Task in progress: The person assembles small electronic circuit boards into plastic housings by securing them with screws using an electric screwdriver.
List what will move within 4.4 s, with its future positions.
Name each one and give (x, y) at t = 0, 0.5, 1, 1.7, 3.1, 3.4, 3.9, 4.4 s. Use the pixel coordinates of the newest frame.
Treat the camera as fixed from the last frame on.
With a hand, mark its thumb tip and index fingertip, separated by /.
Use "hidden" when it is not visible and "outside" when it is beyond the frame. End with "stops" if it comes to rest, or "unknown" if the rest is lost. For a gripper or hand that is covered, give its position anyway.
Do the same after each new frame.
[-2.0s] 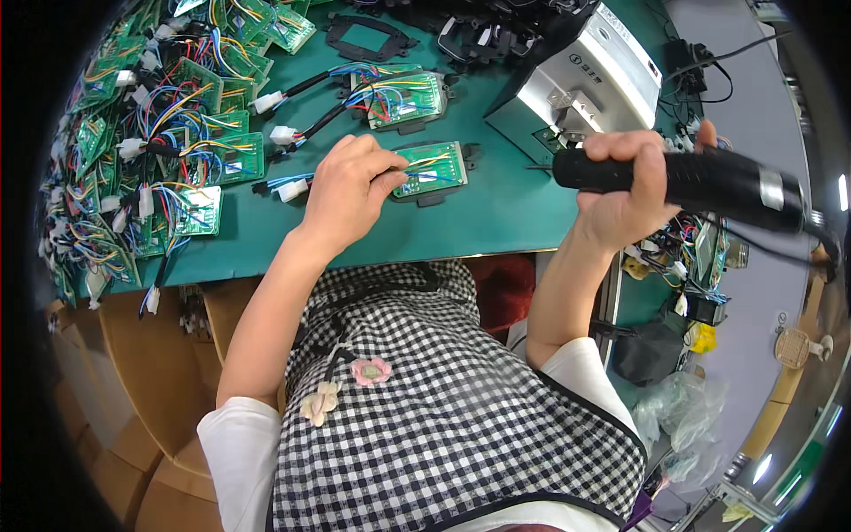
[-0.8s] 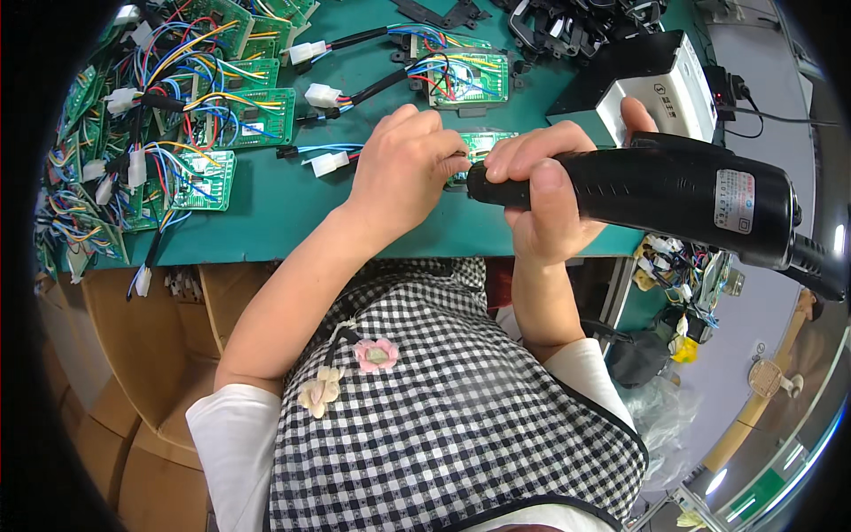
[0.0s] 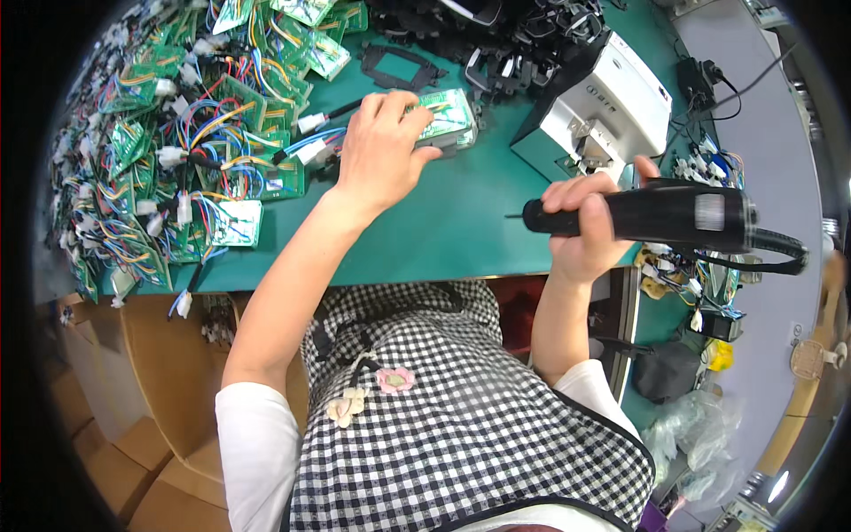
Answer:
black electric screwdriver: (638, 217) (624, 215) (620, 227) (719, 222) (663, 221) (649, 210) (620, 171) (624, 189)
black plastic housing frame: hidden (495, 70) (436, 212) (438, 211) (438, 211) (438, 211) (451, 217) (453, 225)
green circuit board with wires: hidden hidden hidden (149, 15) (137, 62) (425, 208) (441, 214) (444, 223)
left hand: (420, 139)/(425, 119) (487, 105)/(492, 84) (384, 221)/(411, 208) unknown
right hand: (593, 199)/(640, 153) (570, 201)/(613, 165) (581, 213)/(637, 179) (707, 201)/(751, 184) (637, 209)/(664, 159) (621, 195)/(670, 144) (565, 153)/(630, 107) (574, 178)/(636, 126)

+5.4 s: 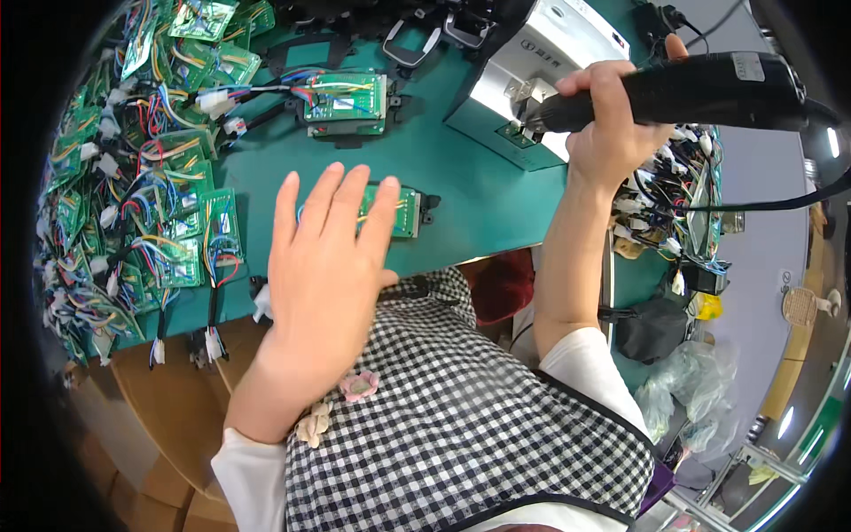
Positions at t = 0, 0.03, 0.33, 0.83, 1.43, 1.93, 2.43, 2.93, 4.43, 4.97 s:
black electric screwdriver: (672, 96) (671, 96) (608, 188) (573, 163) (675, 84) (552, 109) (467, 45) (679, 99) (598, 204) (601, 173)
black plastic housing frame: (392, 213) (392, 213) (402, 204) (406, 202) (400, 212) (417, 210) (421, 206) (420, 182) (428, 241) (344, 84)
green circuit board with wires: (383, 210) (383, 210) (396, 202) (400, 200) (399, 208) (419, 209) (421, 203) (419, 178) (433, 237) (342, 82)
left hand: (369, 264)/(384, 182) (364, 263)/(378, 184) (372, 228)/(371, 177) (381, 229)/(372, 178) (351, 236)/(339, 177) (386, 226)/(369, 219) (395, 228)/(386, 199) (389, 221)/(388, 176) (390, 183)/(411, 162) (294, 110)/(296, 85)
right hand: (614, 71)/(677, 48) (605, 71)/(666, 44) (545, 173)/(622, 103) (471, 177)/(531, 91) (609, 62)/(679, 39) (451, 110)/(536, 34) (375, 126)/(395, 38) (626, 68)/(683, 48) (546, 214)/(612, 99) (570, 164)/(601, 113)

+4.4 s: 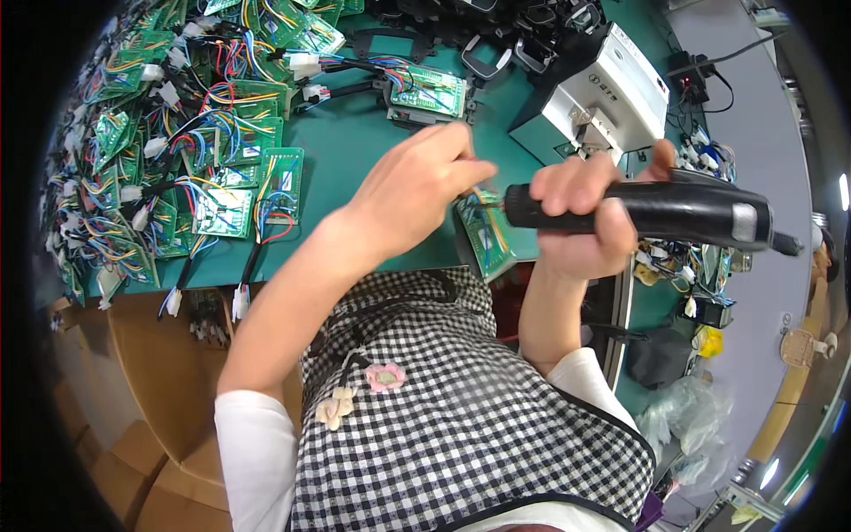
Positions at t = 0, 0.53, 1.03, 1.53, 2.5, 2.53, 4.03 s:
black electric screwdriver: (641, 210) (636, 195) (617, 177) (615, 179) (614, 184) (615, 184) (544, 155)
wired circuit board in black housing: (423, 114) (423, 114) (423, 114) (427, 119) (433, 128) (440, 130) hidden
black plastic housing frame: (481, 235) (423, 83) (420, 144) (411, 137) (415, 135) (422, 139) hidden
green circuit board with wires: (487, 233) (422, 80) (416, 141) (409, 135) (412, 132) (419, 136) hidden
left hand: (454, 178)/(479, 162) (375, 94)/(380, 72) (398, 131)/(440, 65) (393, 148)/(402, 84) (397, 140)/(398, 75) (402, 140)/(408, 74) unknown
right hand: (606, 210)/(655, 131) (614, 182)/(638, 145) (578, 164)/(598, 131) (578, 169)/(596, 133) (581, 175)/(598, 139) (583, 175)/(601, 138) (512, 170)/(522, 108)

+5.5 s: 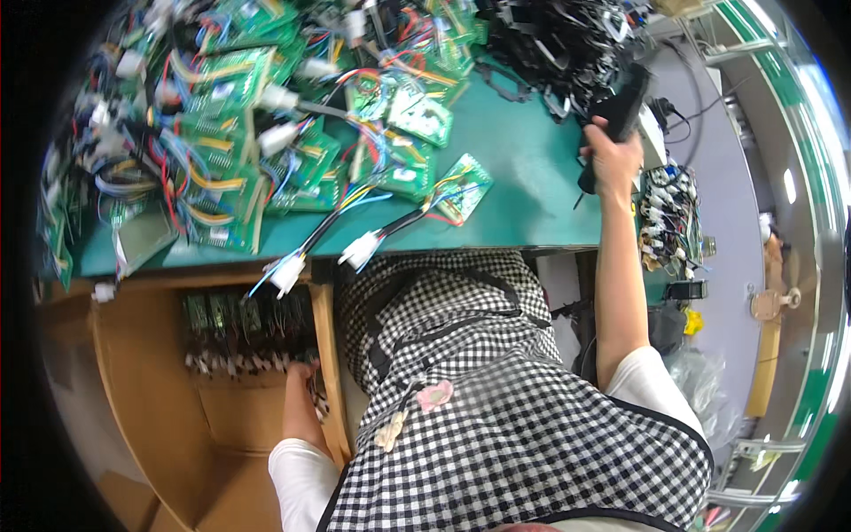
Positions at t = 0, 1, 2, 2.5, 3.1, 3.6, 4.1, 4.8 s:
black electric screwdriver: (616, 126) (654, 164) (699, 198) (705, 170) (666, 164) (672, 169) (672, 167) (659, 139)
black plastic housing frame: hidden (541, 181) (540, 191) (540, 191) (550, 193) stops
green circuit board with wires: (460, 189) (460, 189) (535, 174) (556, 174) (554, 189) stops
left hand: (304, 370)/(300, 363) (536, 165)/(530, 151) (516, 202)/(521, 159) (538, 204)/(540, 159) (540, 215)/(545, 176) (540, 216)/(545, 176) (542, 218)/(547, 177) (545, 211)/(548, 171)
right hand: (586, 128)/(598, 120) (630, 176)/(635, 148) (702, 188)/(709, 172) (685, 161)/(692, 129) (647, 148)/(659, 135) (632, 173)/(652, 131) (620, 173)/(641, 121) (612, 146)/(617, 110)

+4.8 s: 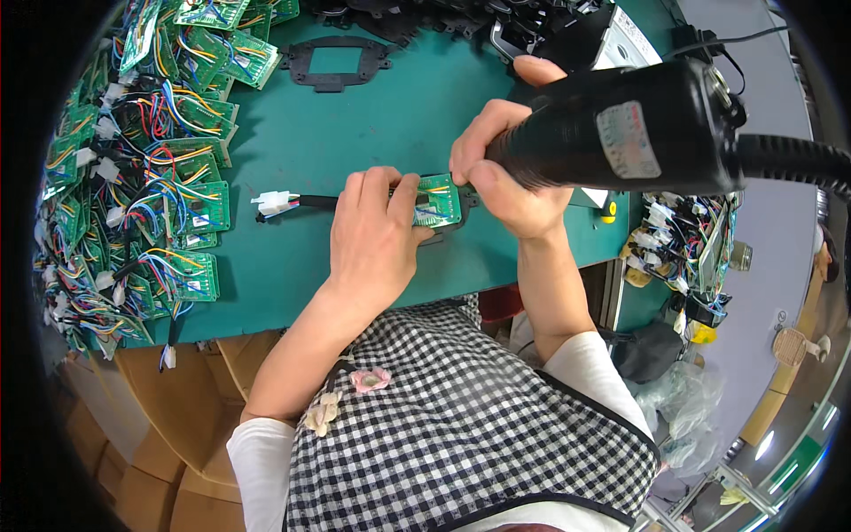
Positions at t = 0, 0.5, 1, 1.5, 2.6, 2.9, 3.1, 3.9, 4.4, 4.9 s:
black electric screwdriver: (605, 133) (575, 102) (730, 186) (635, 213) (659, 203) (544, 105) (515, 79) (719, 161) (570, 218) (523, 169)
left hand: (417, 232)/(413, 179) (418, 233)/(413, 182) (411, 231)/(415, 183) (400, 225)/(408, 175) (400, 229)/(386, 194) (411, 239)/(389, 212) (409, 239)/(388, 214) (396, 217)/(394, 145) (418, 216)/(406, 140) (414, 210)/(399, 141)
right hand: (466, 164)/(492, 76) (452, 171)/(470, 72) (695, 145)/(746, 124) (568, 193)/(637, 130) (620, 171)/(681, 115) (419, 118)/(506, 23) (401, 114)/(468, 25) (667, 128)/(714, 97) (462, 208)/(567, 108) (390, 228)/(390, 155)

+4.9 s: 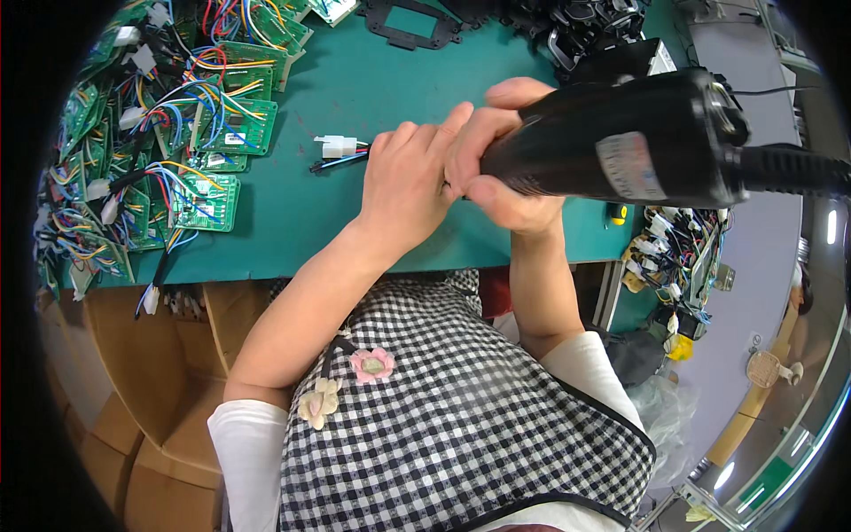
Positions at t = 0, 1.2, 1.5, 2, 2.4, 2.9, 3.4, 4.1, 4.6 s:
black electric screwdriver: (605, 144) (635, 211) (711, 235) (726, 177) (661, 195) (640, 150) (721, 203) (645, 190) (646, 177)
black plastic housing frame: (411, 21) (411, 21) (411, 21) (411, 21) (426, 182) (433, 190) (440, 184) stops
green circuit board with wires: hidden hidden (189, 163) (384, 139) (434, 178) (437, 183) (448, 180) stops
left hand: (455, 181)/(465, 110) (252, 219)/(267, 159) (192, 208)/(174, 173) (391, 192)/(389, 104) (403, 201)/(432, 147) (409, 209)/(435, 157) (417, 211)/(441, 147) (414, 208)/(433, 160) (413, 205)/(431, 158)
right hand: (476, 174)/(485, 110) (596, 204)/(644, 146) (702, 210)/(741, 191) (691, 157)/(734, 120) (633, 168)/(678, 131) (549, 144)/(600, 81) (695, 159)/(742, 156) (562, 178)/(624, 118) (563, 172)/(620, 105)

